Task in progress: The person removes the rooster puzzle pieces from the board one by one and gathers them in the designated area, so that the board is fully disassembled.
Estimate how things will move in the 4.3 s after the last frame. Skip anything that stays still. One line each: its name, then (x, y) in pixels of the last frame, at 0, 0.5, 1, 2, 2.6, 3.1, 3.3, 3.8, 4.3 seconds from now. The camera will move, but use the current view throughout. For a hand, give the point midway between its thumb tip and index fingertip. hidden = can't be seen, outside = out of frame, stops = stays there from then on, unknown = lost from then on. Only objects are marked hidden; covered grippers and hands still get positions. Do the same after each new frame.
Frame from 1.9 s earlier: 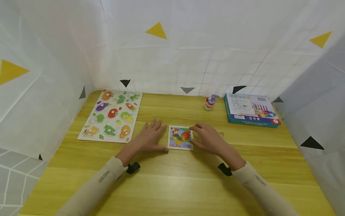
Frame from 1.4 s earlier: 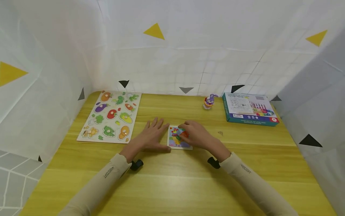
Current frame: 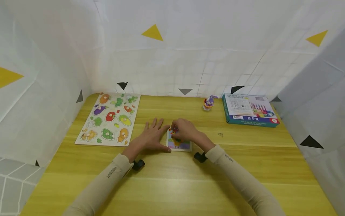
rooster head puzzle piece: (172, 132) (172, 132) (173, 131) (173, 131) (172, 132) (175, 129) (178, 129) (192, 130) (197, 131)
right hand: (175, 134) (175, 134) (174, 133) (174, 131) (173, 131) (176, 130) (180, 131) (192, 131) (198, 131)

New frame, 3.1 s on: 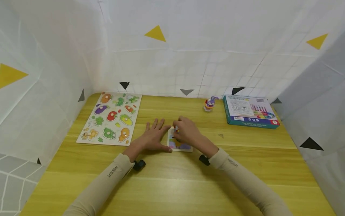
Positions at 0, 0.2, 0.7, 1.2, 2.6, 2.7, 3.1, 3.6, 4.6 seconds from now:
rooster head puzzle piece: (176, 129) (180, 129) (193, 130) (198, 131) hidden hidden (197, 131) stops
right hand: (177, 130) (181, 131) (193, 131) (199, 131) (187, 132) (184, 133) (175, 135) (173, 138) (172, 136)

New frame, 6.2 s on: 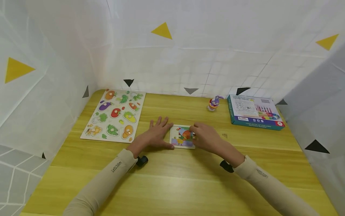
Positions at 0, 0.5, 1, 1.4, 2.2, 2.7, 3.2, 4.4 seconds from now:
rooster chest puzzle piece, blue and yellow: (192, 134) (200, 136) (203, 136) (201, 138) stops
right hand: (194, 137) (201, 138) (205, 138) (203, 140) (203, 140) (202, 139) (192, 139) (177, 141)

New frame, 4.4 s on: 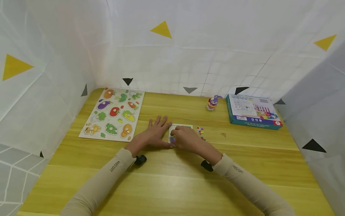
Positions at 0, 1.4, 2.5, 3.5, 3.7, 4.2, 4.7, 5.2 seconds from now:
purple corner puzzle piece: (173, 140) (173, 140) (174, 140) (188, 142) (193, 143) (201, 144) (202, 147) (200, 149)
right hand: (176, 140) (174, 142) (175, 141) (189, 143) (194, 144) (202, 146) (203, 149) (202, 152)

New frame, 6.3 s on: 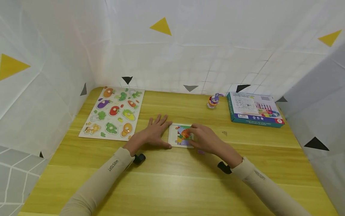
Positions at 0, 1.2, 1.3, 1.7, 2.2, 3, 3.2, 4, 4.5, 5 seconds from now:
blue sky puzzle piece: (182, 128) (180, 130) (180, 130) (180, 129) (180, 129) (183, 127) (187, 126) (202, 126) (210, 127) (213, 129)
right hand: (191, 138) (181, 130) (181, 130) (181, 131) (181, 130) (183, 129) (186, 129) (201, 128) (209, 129) (213, 131)

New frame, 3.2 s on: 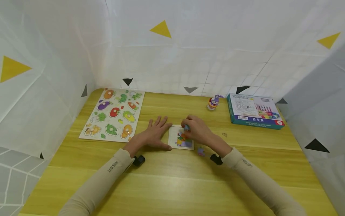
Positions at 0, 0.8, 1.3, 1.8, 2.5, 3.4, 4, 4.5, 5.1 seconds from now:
blue sky puzzle piece: (187, 128) (202, 128) (210, 128) (213, 131) stops
right hand: (186, 130) (201, 130) (209, 130) (213, 132) (212, 132) (202, 132) (190, 133) (185, 135) (182, 138)

